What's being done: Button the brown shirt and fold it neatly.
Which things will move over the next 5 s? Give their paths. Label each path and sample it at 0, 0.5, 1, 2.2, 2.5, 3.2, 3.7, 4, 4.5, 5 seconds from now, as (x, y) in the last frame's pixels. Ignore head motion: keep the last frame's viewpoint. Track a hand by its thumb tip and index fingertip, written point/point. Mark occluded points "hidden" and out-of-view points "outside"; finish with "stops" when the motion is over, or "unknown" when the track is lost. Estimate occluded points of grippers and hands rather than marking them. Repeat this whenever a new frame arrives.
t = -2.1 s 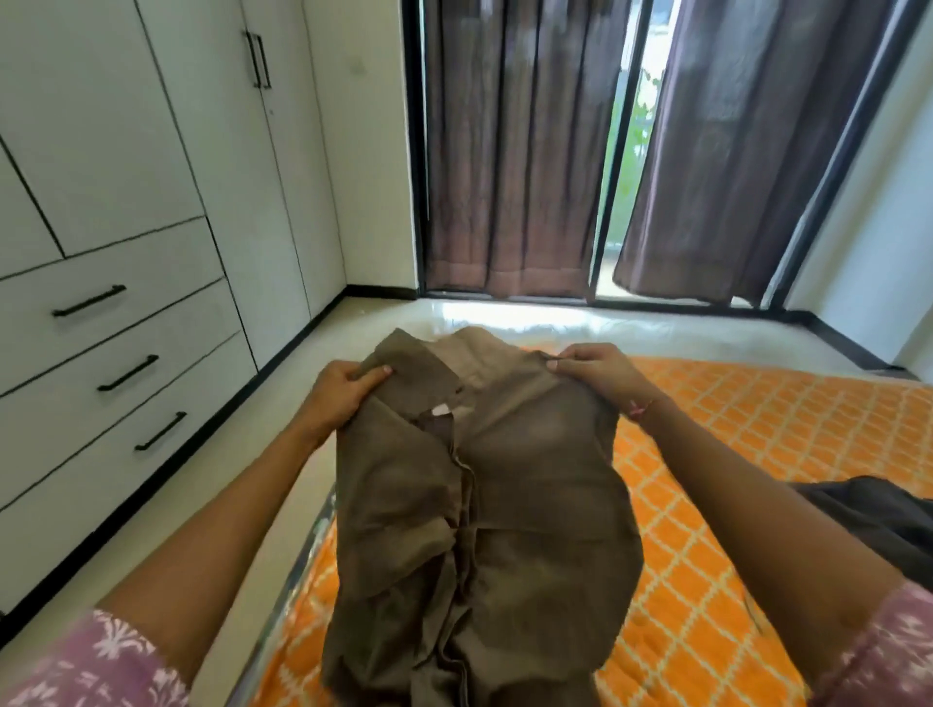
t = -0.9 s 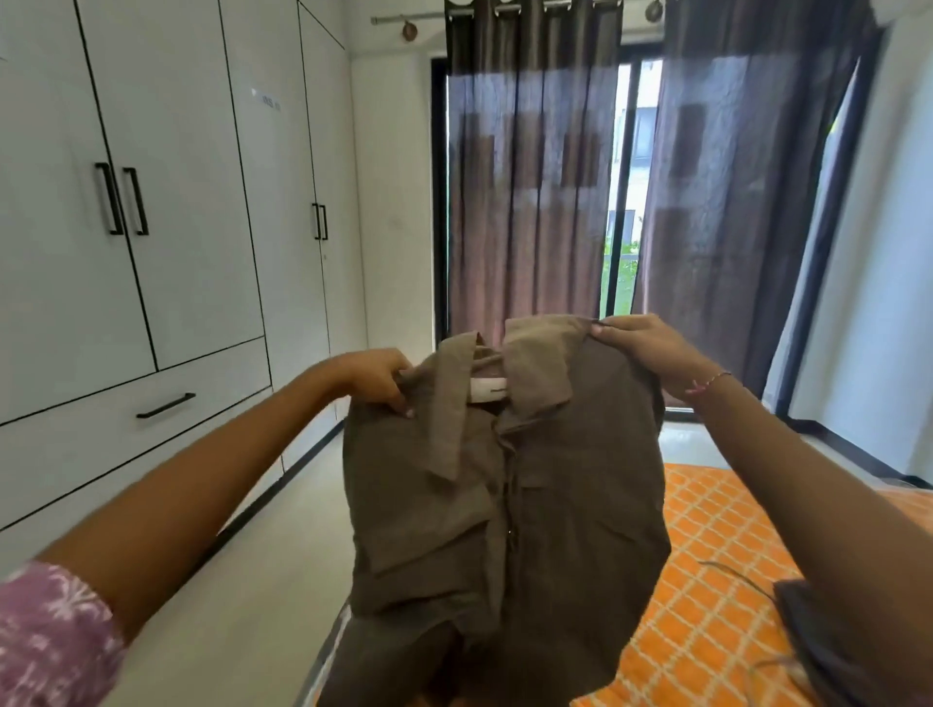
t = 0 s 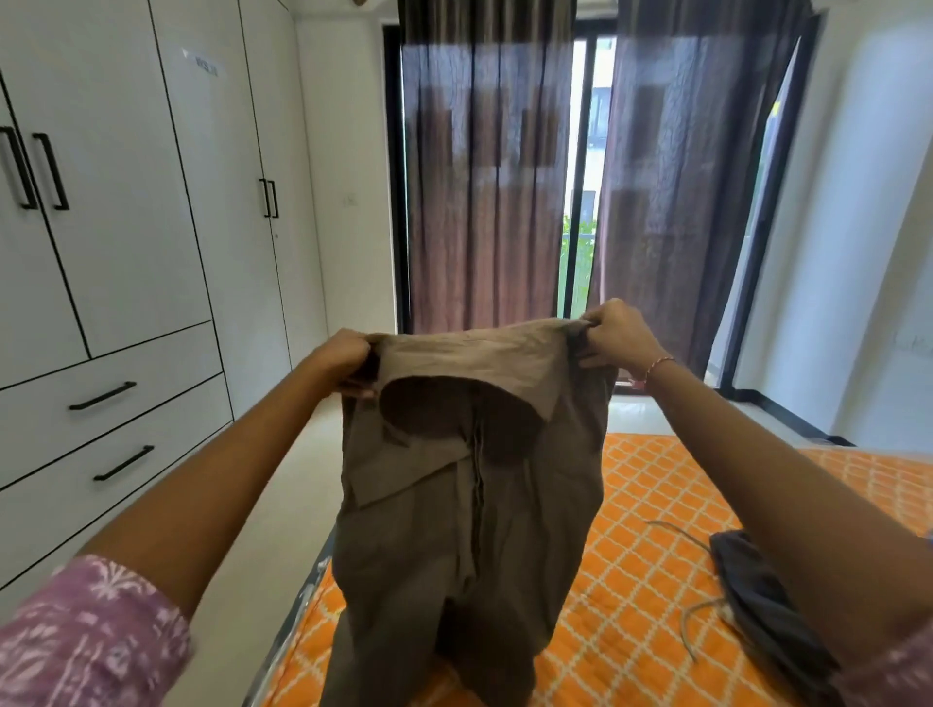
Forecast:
brown shirt: (469, 503) (479, 514) (474, 530) (478, 498) (481, 526) (496, 370) (503, 548) (506, 550) (506, 557) (502, 572)
left hand: (374, 350)/(381, 366) (406, 415)/(400, 423) (394, 402)/(384, 410) (382, 397)/(369, 401) (414, 451)/(420, 464) (400, 341)/(402, 350) (404, 661)/(399, 616) (452, 613)/(441, 644) (476, 669)/(483, 678) outside
right hand: (587, 333)/(576, 341) (601, 334)/(591, 353) (600, 375)/(588, 378) (584, 362)/(584, 373) (541, 414)/(533, 422) (590, 335)/(587, 308) (612, 653)/(614, 613) (567, 605)/(569, 633) (563, 673)/(554, 671) outside

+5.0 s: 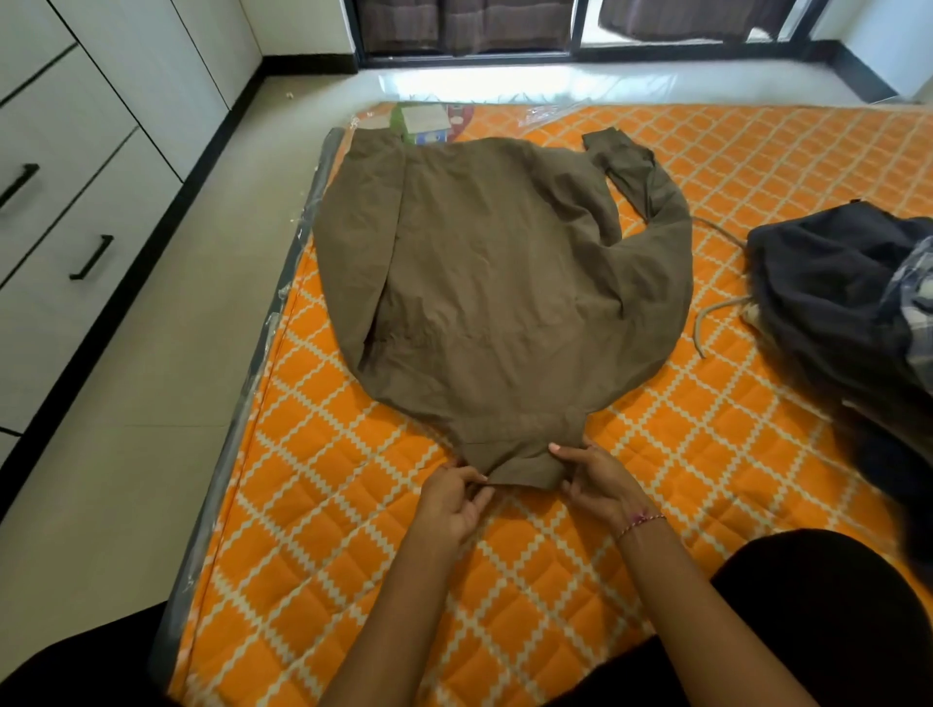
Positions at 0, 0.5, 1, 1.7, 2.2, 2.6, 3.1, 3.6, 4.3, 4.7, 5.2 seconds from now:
brown shirt: (496, 292) (500, 294) (493, 289) (484, 327) (481, 385) (488, 355) (468, 346) (501, 388) (495, 411) (476, 456) (490, 446)
left hand: (484, 479)/(484, 457) (491, 487)/(489, 470) (462, 374)/(425, 339) (452, 434)/(405, 386) (411, 487)/(401, 446) (332, 419)/(299, 379) (344, 429)/(356, 385) (391, 535)/(396, 459) (327, 545)/(344, 513) (311, 576)/(329, 513) (342, 608)/(358, 536)
right hand: (544, 450)/(542, 425) (552, 465)/(553, 433) (508, 361)/(527, 334) (512, 439)/(552, 385) (453, 407)/(463, 403) (336, 324)/(342, 332) (283, 263)/(273, 277) (576, 297)/(580, 268) (465, 461)/(452, 441) (503, 366)/(500, 347) (520, 519)/(486, 466)

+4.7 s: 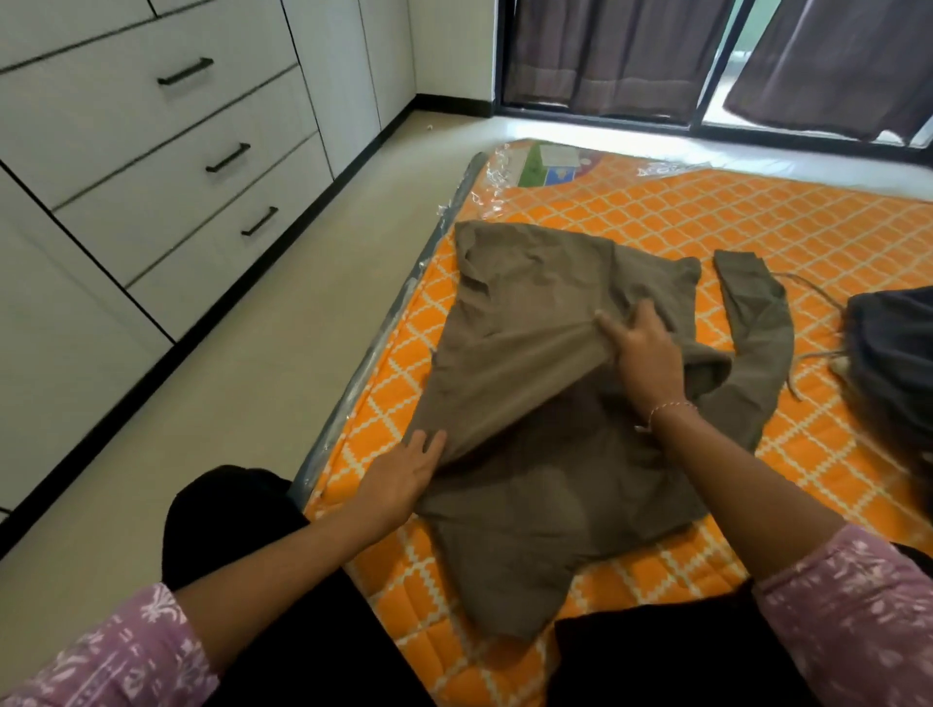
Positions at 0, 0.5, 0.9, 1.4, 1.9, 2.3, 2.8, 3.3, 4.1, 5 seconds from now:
brown shirt: (576, 401) (585, 402) (583, 412) (574, 429) (575, 375) (582, 327) (569, 354) (568, 345) (579, 390) (596, 393)
left hand: (423, 463)/(445, 421) (437, 499)/(459, 449) (433, 483)/(451, 456) (465, 450)/(447, 453) (474, 285)/(479, 290) (541, 201)/(529, 183) (520, 236)/(513, 239) (511, 228)/(507, 213) (546, 345)/(524, 344) (679, 419)/(687, 388)
right hand: (613, 335)/(614, 320) (597, 468)/(575, 421) (572, 470)/(561, 427) (580, 413)/(586, 420) (502, 285)/(508, 283) (513, 251)/(506, 258) (553, 243)/(547, 241) (560, 233)/(568, 220) (551, 351)/(559, 336) (699, 418)/(691, 396)

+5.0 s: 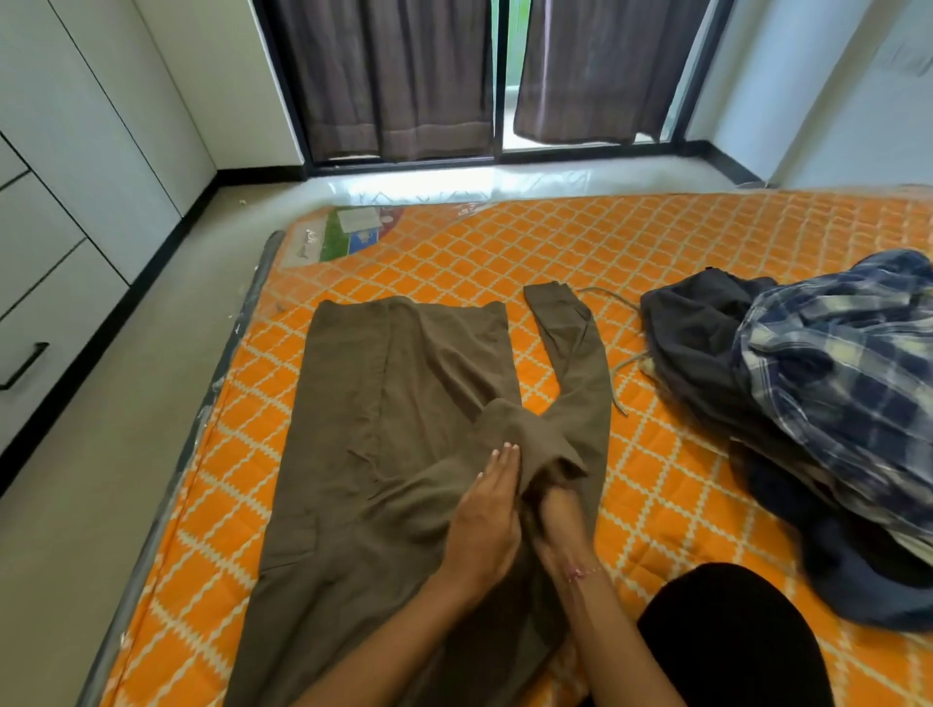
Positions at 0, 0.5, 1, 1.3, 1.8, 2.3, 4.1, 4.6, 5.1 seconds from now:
brown shirt: (423, 496) (419, 502) (407, 434) (423, 448) (414, 480) (402, 502) (426, 500) (429, 488) (402, 514)
left hand: (505, 505)/(512, 456) (437, 528)/(461, 500) (352, 308)/(391, 321) (362, 386)/(370, 388) (368, 457)/(366, 454) (359, 592)/(370, 543) (522, 494)/(496, 464) (527, 523)/(495, 514) (275, 411)/(351, 397)

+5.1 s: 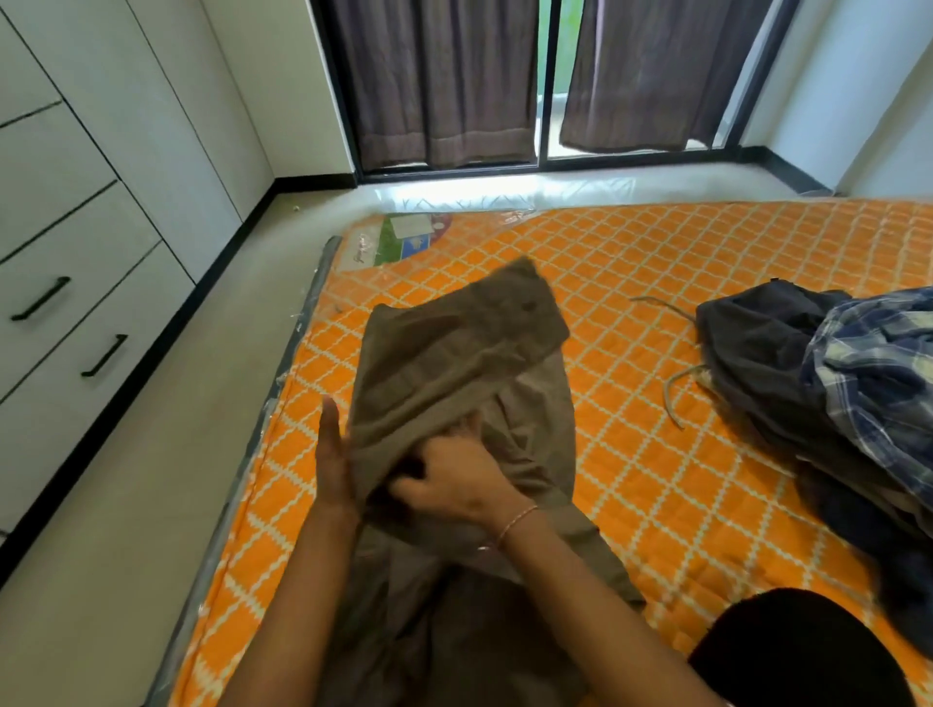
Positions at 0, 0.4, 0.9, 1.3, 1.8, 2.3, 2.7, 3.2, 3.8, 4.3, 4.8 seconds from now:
brown shirt: (466, 510) (422, 529) (419, 551) (412, 562) (434, 527) (427, 475) (418, 457) (429, 467) (419, 471) (407, 507) (404, 524)
left hand: (359, 405)/(419, 396) (258, 492)/(280, 493) (236, 514)/(255, 495) (257, 556)/(177, 571) (429, 446)/(417, 443) (448, 432)/(431, 447) (418, 445)/(410, 454) (415, 424)/(423, 423) (424, 430)/(419, 436) (327, 491)/(307, 473) (161, 566)/(158, 554)
right hand: (393, 470)/(397, 432) (377, 596)/(385, 503) (442, 555)/(429, 519) (354, 644)/(358, 583) (477, 429)/(463, 435) (495, 324)/(494, 334) (432, 296)/(427, 291) (436, 353)/(449, 331) (393, 361)/(406, 339) (387, 430)/(411, 394) (185, 609)/(189, 570)

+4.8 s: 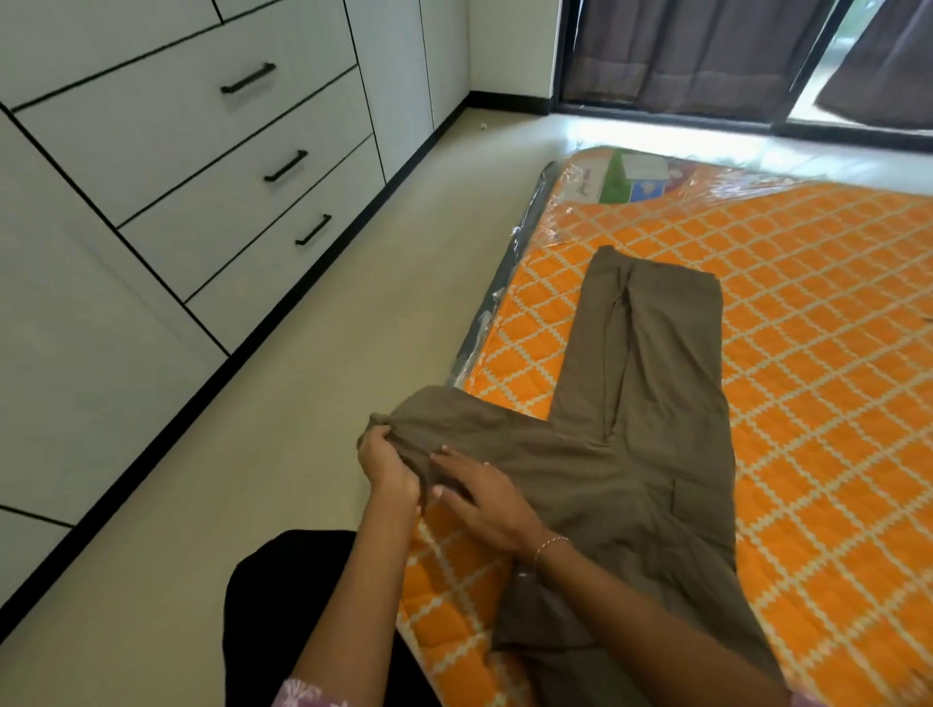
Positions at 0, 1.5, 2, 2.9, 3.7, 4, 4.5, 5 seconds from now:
brown shirt: (641, 481) (634, 416) (636, 461) (645, 451) (635, 395) (656, 394) (642, 509) (640, 553)
left hand: (401, 430)/(404, 420) (621, 337)/(626, 342) (581, 390)/(568, 398) (650, 395)/(620, 361) (622, 275)/(613, 269) (614, 286)/(626, 266) (583, 418)/(593, 412) (644, 489)/(635, 432)
right hand: (435, 477)/(432, 444) (684, 320)/(678, 307) (571, 543)/(607, 474) (689, 380)/(699, 358) (683, 293)/(679, 299) (725, 306)/(728, 286) (744, 454)/(707, 439) (658, 479)/(664, 427)

